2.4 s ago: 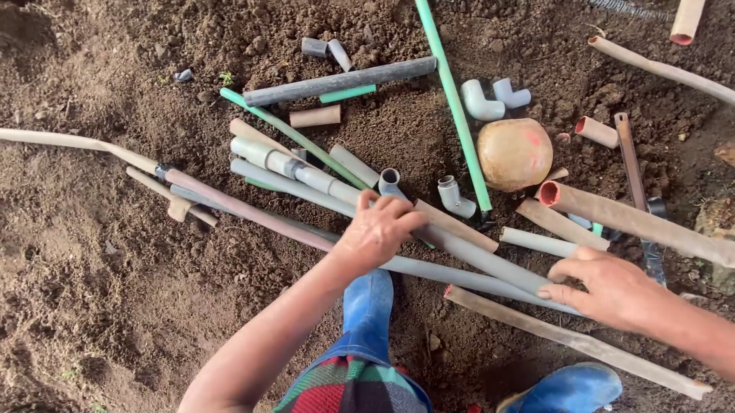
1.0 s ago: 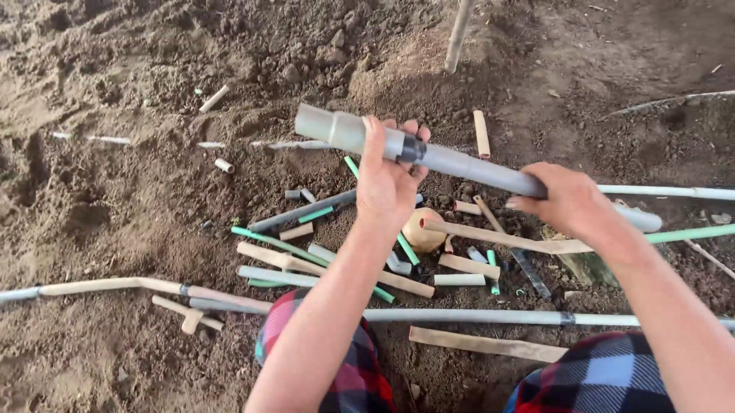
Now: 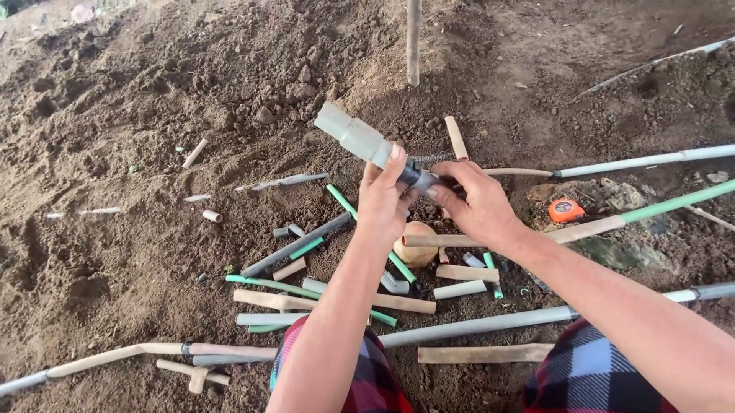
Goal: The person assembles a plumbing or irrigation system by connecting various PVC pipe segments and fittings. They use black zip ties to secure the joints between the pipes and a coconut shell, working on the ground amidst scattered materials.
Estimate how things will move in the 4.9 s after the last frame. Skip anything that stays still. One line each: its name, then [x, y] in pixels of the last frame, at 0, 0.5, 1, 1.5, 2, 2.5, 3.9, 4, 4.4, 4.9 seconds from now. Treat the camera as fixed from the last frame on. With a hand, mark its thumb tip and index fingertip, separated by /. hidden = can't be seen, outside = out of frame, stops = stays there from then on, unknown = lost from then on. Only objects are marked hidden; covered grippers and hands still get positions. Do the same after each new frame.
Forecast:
long grey PVC pipe: [488, 224] [502, 231] [480, 256] [489, 258] [481, 250] [475, 245] [468, 269] [463, 280] [474, 255] [451, 295]
pale grey stepped PVC coupling: [356, 137] [383, 138] [381, 130] [405, 118] [352, 114] [383, 124] [388, 121] [383, 124] [382, 122] [391, 121]
black rubber strip: [411, 173] [441, 170] [432, 174] [455, 161] [403, 160] [431, 172] [440, 171] [441, 173] [450, 165] [455, 170]
left hand: [399, 148]/[394, 149] [431, 153]/[422, 144] [421, 153]/[413, 160] [413, 148]/[427, 149] [385, 136]/[386, 143] [413, 149]/[415, 154] [388, 144]/[407, 146] [398, 147]/[404, 151] [414, 147]/[414, 145] [430, 150]/[410, 148]
right hand: [429, 188]/[433, 168] [456, 161]/[452, 160] [454, 164]/[446, 164] [486, 138]/[479, 144] [423, 224]/[437, 211] [438, 158]/[430, 168] [478, 163]/[471, 164] [472, 172]/[463, 171] [496, 164]/[493, 166] [499, 165]/[497, 165]

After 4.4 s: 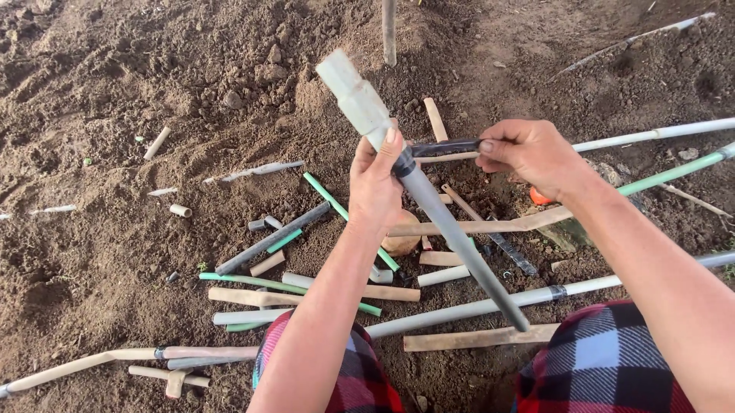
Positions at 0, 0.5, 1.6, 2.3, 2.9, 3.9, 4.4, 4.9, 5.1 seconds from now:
long grey PVC pipe: [462, 244] [439, 286] [422, 291] [434, 270] [424, 295] [459, 259] [486, 222] [523, 205] [571, 185]
pale grey stepped PVC coupling: [359, 103] [370, 102] [362, 97] [354, 104] [332, 103] [345, 66] [379, 60] [356, 119] [377, 114]
black rubber strip: [434, 149] [439, 155] [441, 153] [451, 151] [449, 159] [373, 141] [377, 166] [373, 186] [386, 174]
left hand: [396, 130]/[395, 129] [412, 133]/[391, 132] [363, 120]/[384, 130] [367, 124]/[376, 130] [309, 126]/[367, 131] [346, 114]/[370, 113] [390, 155]/[389, 150] [392, 163]/[388, 159] [403, 161]/[398, 158]
right hand: [482, 147]/[478, 149] [485, 148]/[483, 148] [509, 149]/[498, 149] [533, 144]/[526, 140] [539, 165]/[528, 159] [414, 232]/[419, 220] [444, 196]/[451, 173] [454, 188]/[460, 166] [481, 170]/[484, 141]

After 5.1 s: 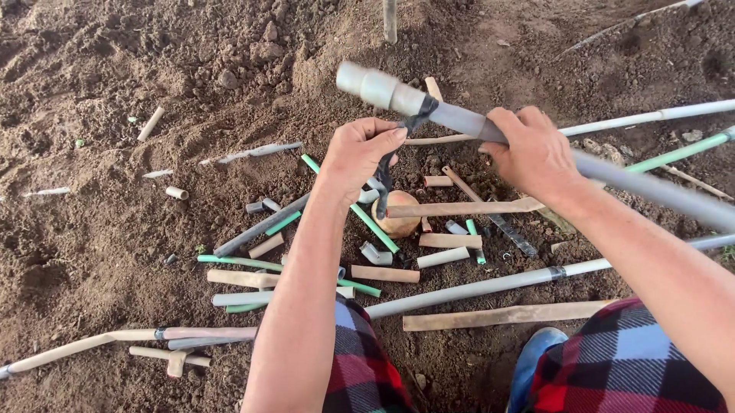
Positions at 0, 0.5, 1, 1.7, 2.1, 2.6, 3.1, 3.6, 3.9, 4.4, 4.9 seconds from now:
long grey PVC pipe: [578, 162] [568, 186] [572, 186] [567, 207] [533, 220] [595, 183] [567, 205] [591, 184] [603, 170] [602, 158] [578, 170]
pale grey stepped PVC coupling: [379, 88] [385, 106] [386, 106] [385, 150] [381, 167] [406, 103] [392, 115] [411, 93] [419, 80] [431, 77] [411, 118]
black rubber strip: [388, 149] [379, 162] [384, 162] [365, 157] [368, 156] [388, 158] [371, 154] [382, 158] [354, 138] [404, 159] [400, 205]
left hand: [406, 136]/[401, 133] [404, 124]/[397, 126] [406, 130]/[402, 133] [385, 118]/[382, 119] [388, 118]/[385, 119] [411, 130]/[408, 128] [390, 119]/[389, 117] [404, 132]/[402, 128] [368, 117]/[373, 116] [398, 166]/[399, 170] [399, 253]/[396, 258]
right hand: [485, 147]/[489, 117] [487, 180]/[490, 147] [488, 171]/[481, 145] [480, 199]/[472, 176] [463, 195]/[459, 188] [506, 163]/[493, 136] [482, 183]/[484, 168] [502, 166]/[503, 143] [528, 152]/[527, 132] [545, 144]/[537, 131] [522, 172]/[517, 152]

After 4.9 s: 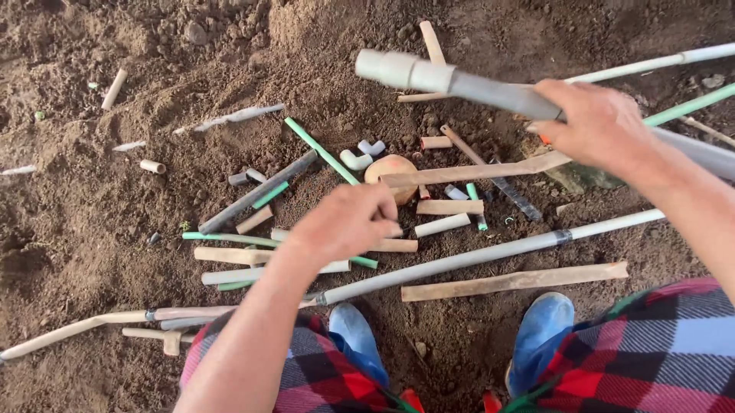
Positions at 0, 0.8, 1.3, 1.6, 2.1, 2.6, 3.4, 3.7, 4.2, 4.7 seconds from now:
long grey PVC pipe: [597, 126] [550, 157] [547, 141] [544, 142] [542, 148] [541, 149] [554, 158] [560, 157] [566, 133] [537, 117]
pale grey stepped PVC coupling: [403, 71] [334, 90] [279, 61] [298, 59] [301, 56] [307, 50] [389, 102] [401, 108] [470, 149] [518, 190]
black rubber strip: [393, 177] [390, 238] stops
left hand: [393, 231]/[390, 237] [373, 93]/[367, 102] [305, 56]/[327, 60] [300, 51]/[335, 63] [288, 51]/[335, 60] [351, 75]/[349, 66] [421, 113]/[406, 81] [431, 116]/[414, 83] [513, 176]/[485, 109] [527, 221]/[529, 150]
right hand: [532, 131]/[527, 107] [499, 167]/[491, 117] [510, 153]/[504, 117] [504, 155]/[499, 117] [499, 162]/[501, 119] [493, 163]/[497, 118] [482, 160]/[490, 126] [492, 167]/[490, 133] [523, 161]/[511, 142] [521, 151]/[513, 136]

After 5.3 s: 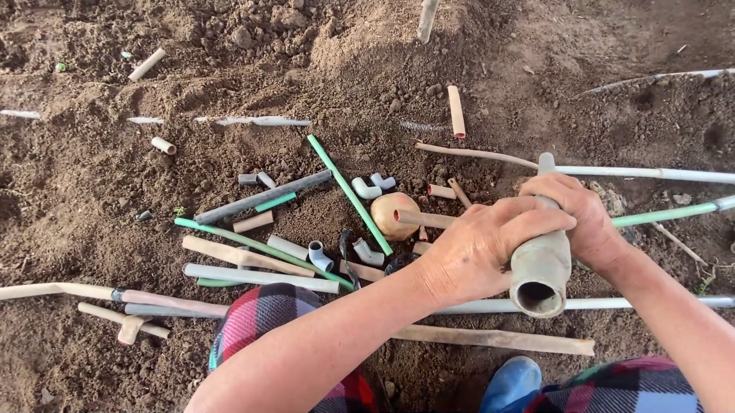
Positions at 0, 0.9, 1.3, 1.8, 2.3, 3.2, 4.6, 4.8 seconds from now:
long grey PVC pipe: [547, 195] [574, 216] [592, 247] [561, 216] [593, 240] [528, 168] [428, 175] [428, 168]
pale grey stepped PVC coupling: [541, 264] [518, 223] [434, 163] [389, 129] [390, 137] [287, 78] [215, 63] [222, 65]
left hand: [550, 272]/[568, 223] [544, 254]/[545, 198] [525, 199]/[507, 207] [457, 157]/[452, 142] [449, 168]/[451, 152] [353, 88]/[356, 92] [241, 76]/[283, 82] [264, 76]/[298, 79]
right hand: [526, 218]/[522, 201] [537, 228]/[536, 213] [505, 234]/[515, 209] [519, 223]/[526, 194] [529, 228]/[523, 207] [571, 205]/[571, 191] [515, 255]/[514, 245] [519, 245]/[523, 228]

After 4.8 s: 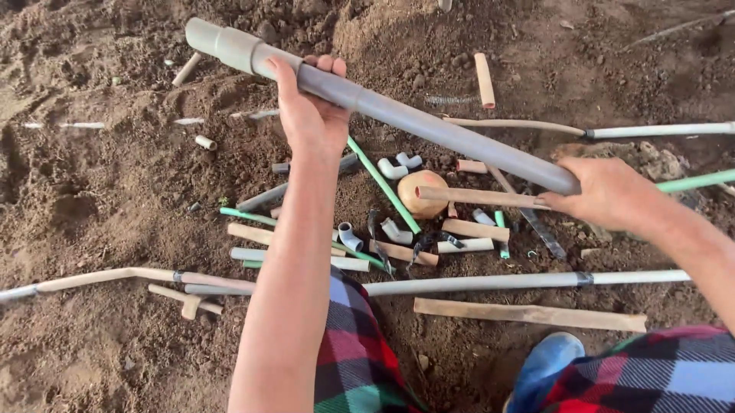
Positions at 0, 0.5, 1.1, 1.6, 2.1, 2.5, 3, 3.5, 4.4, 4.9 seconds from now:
long grey PVC pipe: [442, 133] [443, 134] [429, 142] [463, 146] [510, 142] [450, 163] [405, 186] [359, 202] [323, 197] [334, 198]
pale grey stepped PVC coupling: [238, 49] [229, 29] [229, 50] [314, 86] [244, 118] [173, 150] [242, 177] [211, 220] [223, 201] [240, 186]
left hand: [276, 56]/[308, 56] [269, 48]/[298, 39] [259, 55]/[296, 51] [373, 73]/[384, 80] [445, 102]/[438, 90] [452, 202]/[438, 220] [458, 208]/[461, 157] [417, 198]/[409, 193] [360, 200]/[358, 191] [372, 207]/[371, 194]
right hand: [545, 208]/[551, 191] [538, 222]/[546, 199] [523, 221]/[525, 199] [518, 211]/[513, 185] [511, 177]/[527, 159] [508, 196]/[507, 179] [503, 222]/[510, 194] [439, 165]/[438, 173] [446, 188]/[442, 179] [444, 195]/[447, 199]

